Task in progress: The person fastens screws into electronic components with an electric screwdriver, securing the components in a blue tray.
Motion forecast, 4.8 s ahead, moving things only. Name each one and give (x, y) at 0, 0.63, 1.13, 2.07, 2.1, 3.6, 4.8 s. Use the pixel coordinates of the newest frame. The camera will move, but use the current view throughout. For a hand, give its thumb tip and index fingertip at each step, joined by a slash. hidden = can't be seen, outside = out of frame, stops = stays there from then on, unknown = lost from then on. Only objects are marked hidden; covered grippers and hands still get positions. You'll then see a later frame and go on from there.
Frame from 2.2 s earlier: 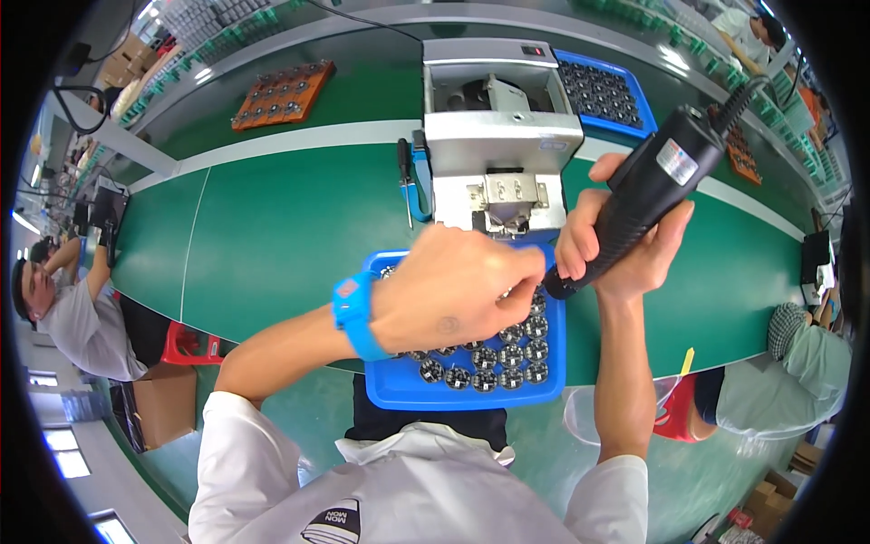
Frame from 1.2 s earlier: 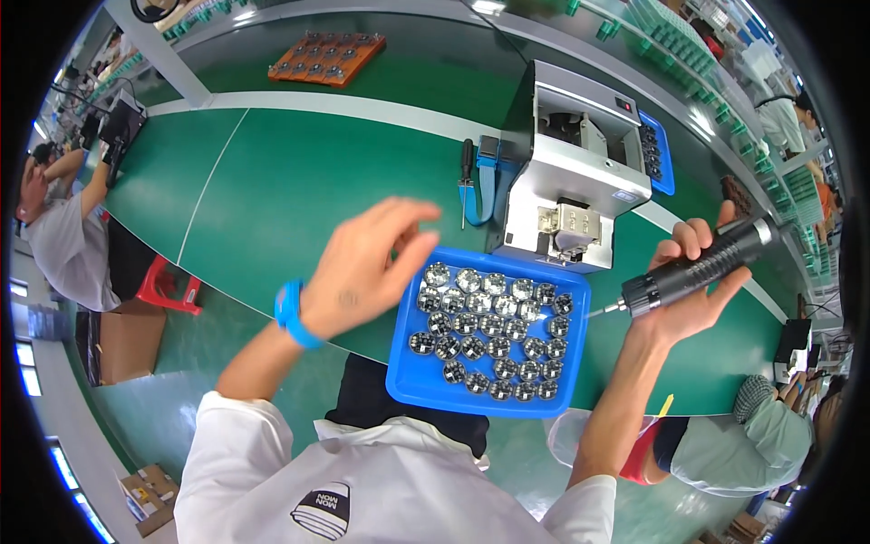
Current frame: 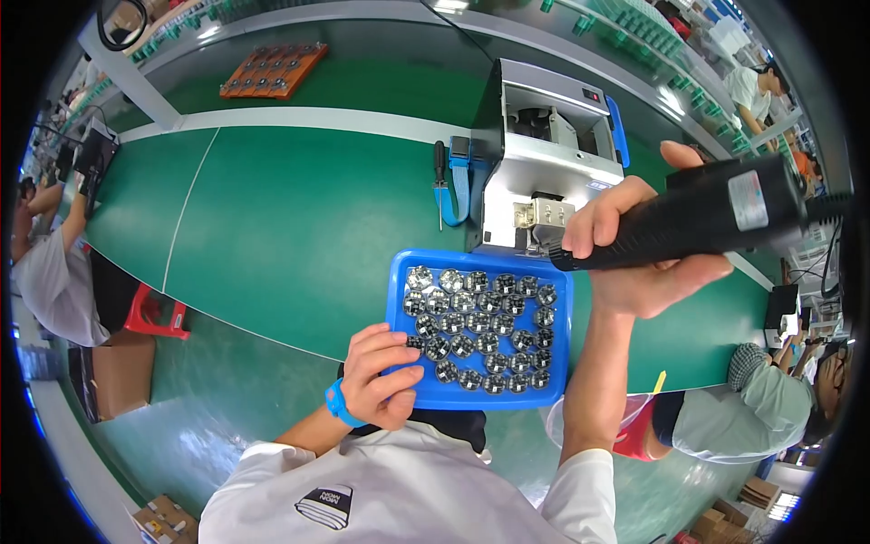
black electric screwdriver: (682, 218) (693, 223) (605, 347) (509, 411) (508, 410) (668, 249) (587, 430)
left hand: (408, 386)/(418, 373) (411, 389)/(418, 373) (444, 410)/(439, 386) (458, 409)/(425, 390) (459, 409)/(425, 390) (458, 415)/(460, 382) (463, 407)/(463, 381)
right hand: (746, 315)/(663, 138) (740, 292)/(636, 129) (694, 375)/(632, 225) (487, 438)/(487, 389) (483, 436)/(483, 390) (746, 347)/(682, 161) (522, 439)/(527, 429)

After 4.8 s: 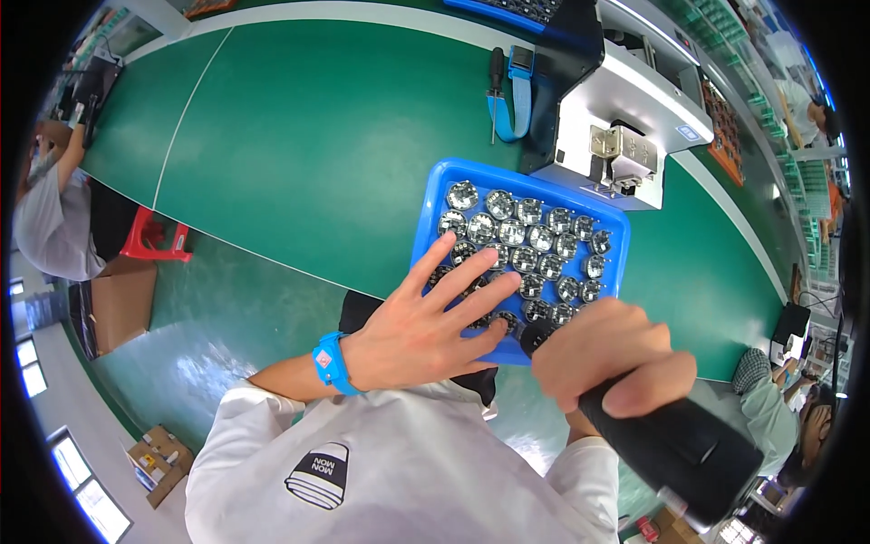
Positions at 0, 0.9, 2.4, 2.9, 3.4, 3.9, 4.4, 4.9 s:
black electric screwdriver: (650, 422) (656, 402) (773, 237) (731, 326) (656, 354) (678, 334) (682, 339) (653, 354)
right hand: (573, 423)/(579, 409) (616, 417)/(606, 393) (809, 370)/(804, 151) (786, 392)/(749, 252) (694, 390)/(667, 300) (696, 378)/(694, 307) (713, 387)/(701, 312) (642, 367)/(618, 335)

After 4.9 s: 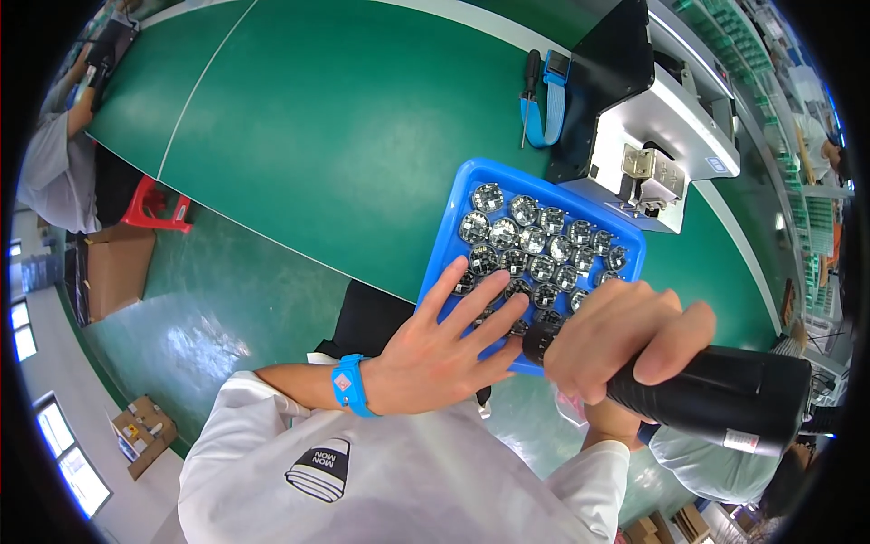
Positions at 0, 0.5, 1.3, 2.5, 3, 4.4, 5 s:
black electric screwdriver: (673, 381) (653, 409) (613, 457) (622, 445) (702, 346) (776, 251) (761, 253)
left hand: (499, 366)/(502, 345) (495, 367)/(495, 354) (498, 361)/(500, 350) (497, 361)/(495, 353) (498, 374)/(508, 343) (527, 187)/(529, 180) (502, 330)/(523, 293)
right hand: (664, 393)/(641, 359) (586, 422)/(587, 406) (549, 446)/(568, 440) (550, 463)/(559, 457) (730, 363)/(714, 324) (824, 281)/(819, 175) (820, 308)/(815, 185)

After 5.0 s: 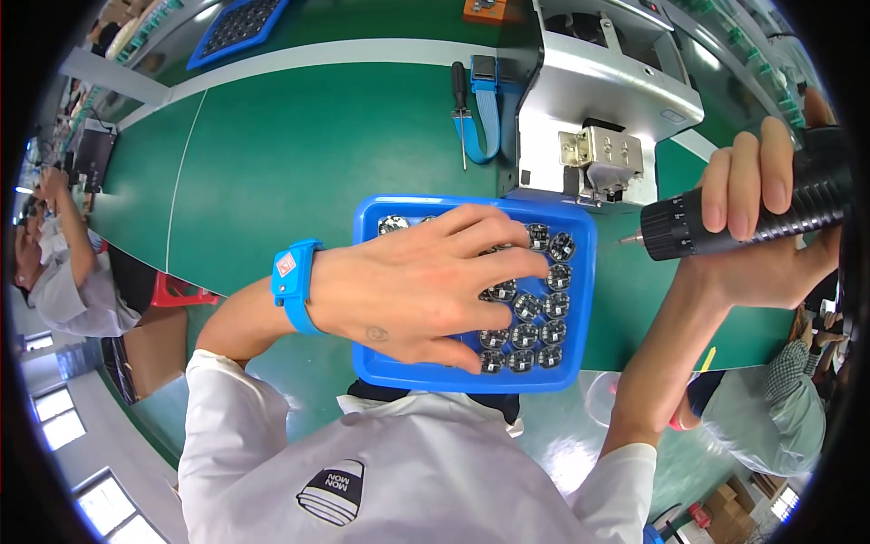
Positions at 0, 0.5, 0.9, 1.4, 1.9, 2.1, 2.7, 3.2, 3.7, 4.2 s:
round metal electronic component: (472, 358) (472, 358) (472, 358) (439, 354) (448, 346) (448, 346) (448, 346) hidden hidden hidden
round metal electronic component: (444, 351) (444, 351) (444, 351) (429, 358) (415, 364) (393, 373) hidden hidden hidden hidden
left hand: (469, 360)/(482, 319) (447, 367)/(465, 314) (451, 344)/(476, 313) (392, 369)/(408, 360) (402, 366)/(394, 361) (382, 372)/(373, 367) (380, 364)/(364, 350) (444, 353)/(448, 338) (441, 346)/(433, 331) (448, 326)/(441, 318)

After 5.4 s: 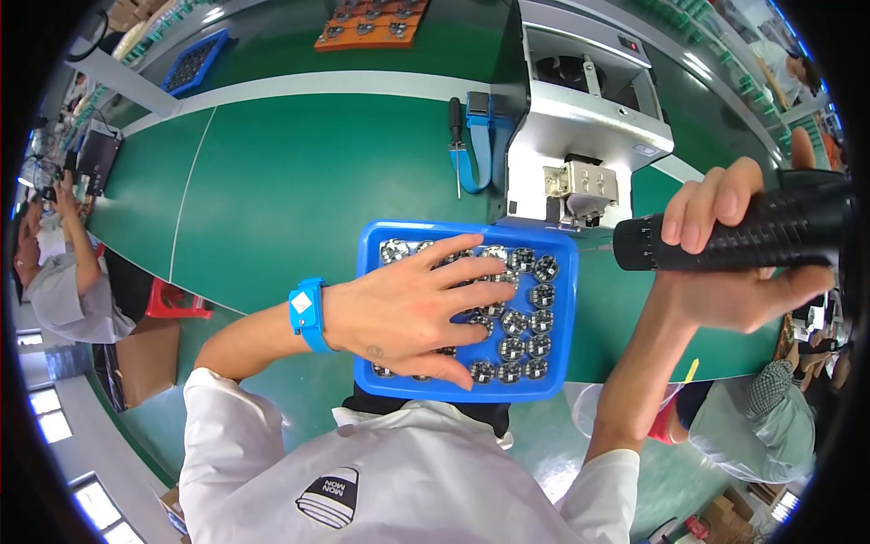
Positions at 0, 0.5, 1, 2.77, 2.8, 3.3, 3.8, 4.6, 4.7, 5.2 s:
black electric screwdriver: (734, 231) (742, 234) (751, 206) (692, 269) (702, 253) (735, 212) (692, 344) (582, 399) (581, 398) (671, 332)
left hand: (458, 384)/(472, 331) (463, 383)/(477, 330) (460, 381)/(477, 331) (467, 374)/(480, 331) (466, 376)/(479, 332) (462, 379)/(479, 333) (462, 369)/(476, 331) (465, 364)/(477, 328) (466, 363)/(475, 327) (457, 372)/(466, 331)
right hand: (830, 281)/(769, 106) (822, 332)/(785, 125) (811, 332)/(734, 79) (781, 323)/(730, 123) (795, 319)/(748, 118) (807, 327)/(762, 106) (754, 425)/(727, 200) (523, 394)/(542, 363) (520, 395)/(537, 368) (735, 393)/(723, 209)

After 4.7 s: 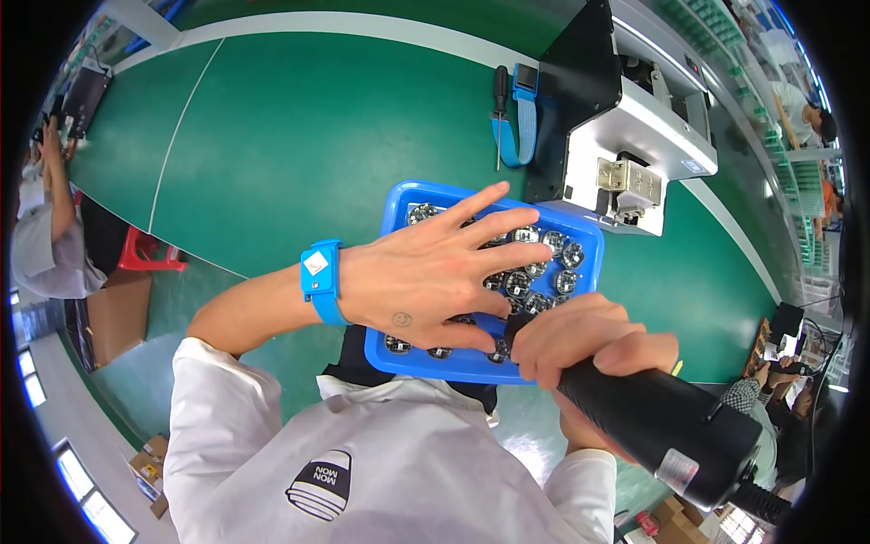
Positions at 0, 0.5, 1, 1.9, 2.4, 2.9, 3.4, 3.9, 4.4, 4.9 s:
black electric screwdriver: (636, 401) (705, 345) (770, 268) (735, 333) (714, 331) (690, 371) (775, 270) (781, 256) (707, 353) (692, 345)
left hand: (485, 349)/(495, 311) (476, 358)/(487, 315) (504, 360)/(521, 312) (509, 368)/(526, 306) (516, 367)/(530, 306) (512, 369)/(540, 303) (516, 380)/(520, 310) (523, 382)/(533, 318) (501, 389)/(538, 315) (503, 389)/(545, 304)
right hand: (580, 395)/(592, 368) (745, 405)/(769, 250) (826, 372)/(815, 168) (771, 394)/(745, 227) (736, 392)/(683, 241) (710, 403)/(668, 226) (811, 372)/(812, 178) (809, 361)/(784, 152) (733, 427)/(699, 287) (715, 426)/(681, 295)

